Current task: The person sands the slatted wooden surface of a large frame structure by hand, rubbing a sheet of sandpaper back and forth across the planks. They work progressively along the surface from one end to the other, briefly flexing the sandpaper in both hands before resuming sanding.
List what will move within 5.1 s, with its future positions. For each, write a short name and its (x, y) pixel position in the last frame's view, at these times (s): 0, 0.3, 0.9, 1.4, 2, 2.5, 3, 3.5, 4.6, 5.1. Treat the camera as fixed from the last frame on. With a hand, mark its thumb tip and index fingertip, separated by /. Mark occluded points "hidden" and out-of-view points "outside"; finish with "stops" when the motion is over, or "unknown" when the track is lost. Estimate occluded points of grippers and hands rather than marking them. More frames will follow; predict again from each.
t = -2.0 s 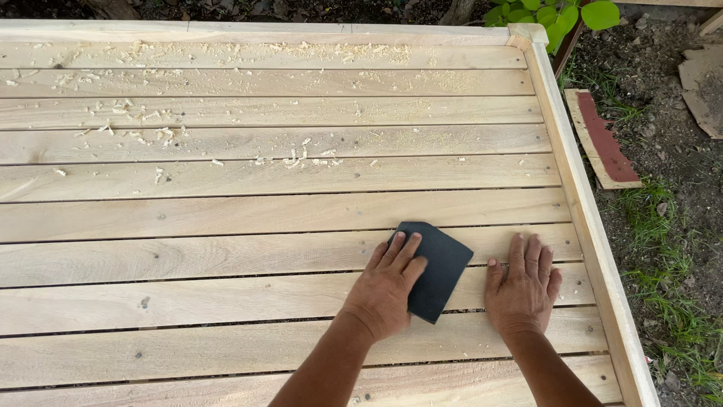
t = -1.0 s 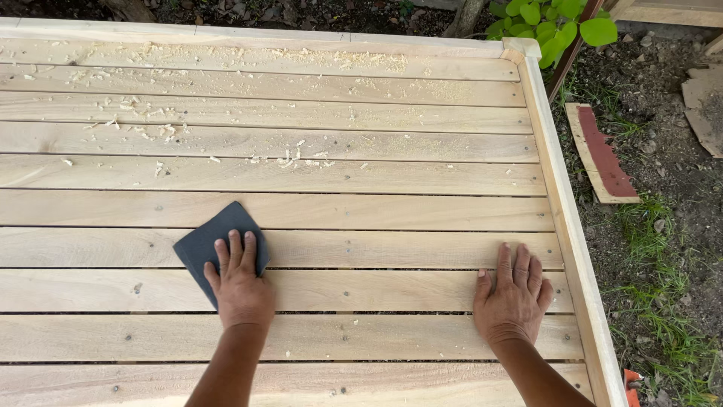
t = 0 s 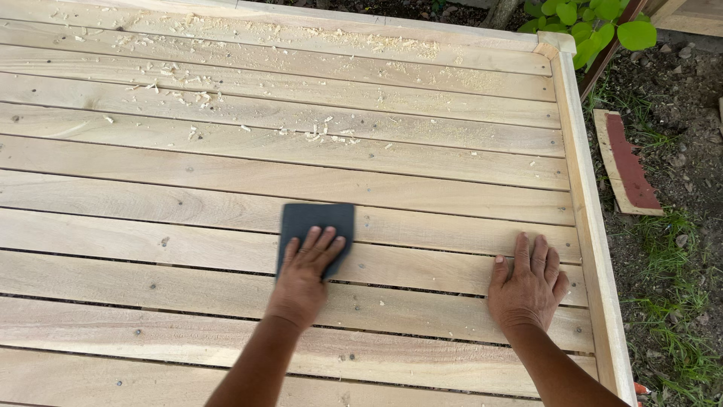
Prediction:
dark gray sandpaper sheet: (315, 242) (334, 233) (255, 235) (109, 244) (168, 255) (168, 231) (199, 247) (246, 251) (265, 256) (252, 255)
left hand: (327, 261)/(356, 218) (357, 250)/(364, 204) (279, 246)/(287, 201) (150, 252)/(148, 209) (195, 270)/(201, 221) (192, 251)/(193, 206) (212, 266)/(239, 222) (248, 277)/(281, 241) (269, 285)/(294, 247) (262, 277)/(281, 234)
right hand: (500, 253)/(527, 230) (503, 252)/(529, 226) (481, 235)/(525, 217) (370, 236)/(412, 219) (372, 233)/(414, 214) stops

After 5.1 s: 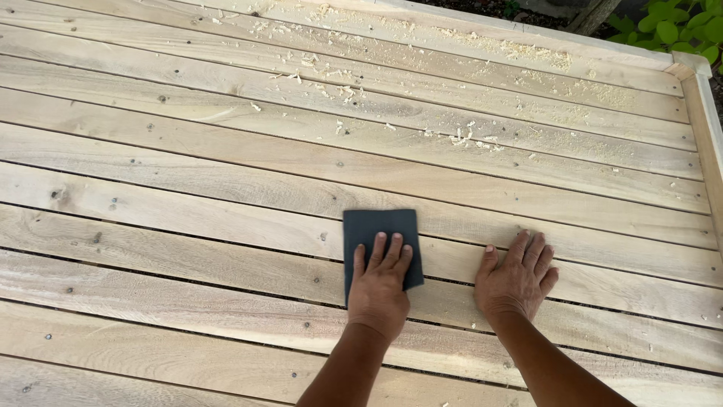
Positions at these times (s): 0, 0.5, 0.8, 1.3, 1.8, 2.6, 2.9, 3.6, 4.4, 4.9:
dark gray sandpaper sheet: (382, 253) (308, 222) (377, 221) (448, 239) (422, 233) (595, 273) (471, 241) (530, 239) (576, 244) (537, 205)
left hand: (394, 276)/(410, 234) (336, 231)/(339, 189) (391, 246)/(414, 205) (463, 256)/(479, 214) (444, 254)/(448, 203) (620, 296)/(652, 254) (498, 255)/(499, 204) (561, 258)/(558, 205) (597, 262)/(612, 212) (563, 213)/(572, 162)
right hand: (492, 242)/(532, 227) (491, 243)/(530, 228) (495, 245)/(529, 229) (494, 245)/(528, 229) (478, 242)/(508, 213) (661, 261)/(679, 235) (654, 260)/(674, 235) (650, 264)/(669, 238) (647, 272)/(662, 249) (649, 277)/(663, 253)

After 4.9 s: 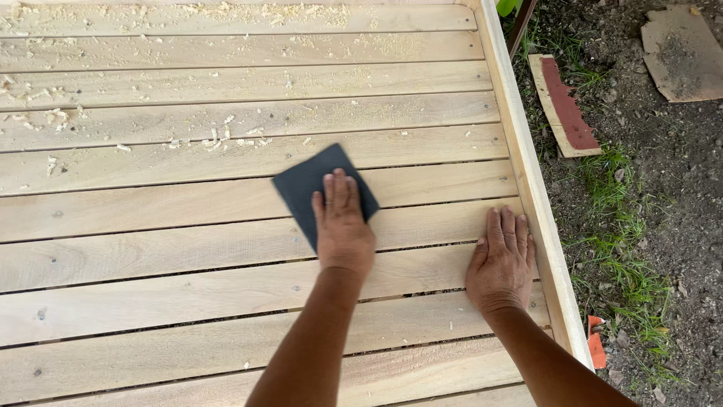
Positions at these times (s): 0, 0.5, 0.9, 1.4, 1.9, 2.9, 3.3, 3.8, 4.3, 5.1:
dark gray sandpaper sheet: (325, 196) (283, 207) (333, 228) (446, 234) (482, 232) (373, 260) (395, 263) (447, 285) (402, 294) (311, 307)
left hand: (355, 198)/(350, 138) (321, 228)/(312, 172) (356, 261)/(366, 204) (465, 261)/(480, 210) (499, 254)/(507, 195) (411, 284)/(406, 226) (413, 290)/(430, 236) (468, 317)/(489, 264) (424, 311)/(434, 254) (332, 341)/(349, 293)
right hand: (482, 232)/(495, 202) (479, 236)/(493, 207) (470, 236)/(487, 207) (502, 226)/(500, 203) (539, 228)/(526, 200) (538, 218)/(518, 192) (531, 218)/(513, 193) (520, 218)/(505, 197) (466, 245)/(459, 216) (449, 263)/(455, 232)

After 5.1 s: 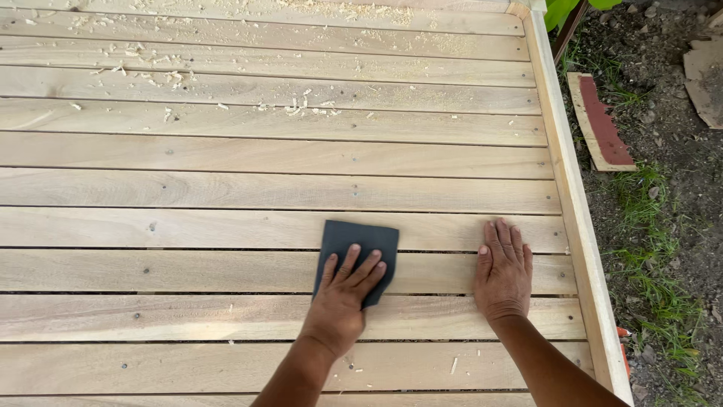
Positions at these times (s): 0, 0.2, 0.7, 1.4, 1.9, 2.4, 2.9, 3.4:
dark gray sandpaper sheet: (356, 262) (282, 265) (318, 262) (348, 269) (405, 262) (492, 270) (522, 273) (448, 272)
left hand: (371, 294)/(391, 253) (311, 295)/(323, 247) (340, 295)/(360, 250) (366, 298)/(382, 248) (433, 285)/(447, 235) (514, 294)/(535, 246) (545, 301)/(565, 258) (475, 291)/(479, 234)
right hand: (482, 239)/(489, 214) (480, 239)/(489, 213) (496, 239)/(488, 221) (559, 247)/(552, 220) (582, 253)/(571, 227) (584, 255)/(566, 227) (580, 254)/(558, 229) (564, 257)/(544, 235)

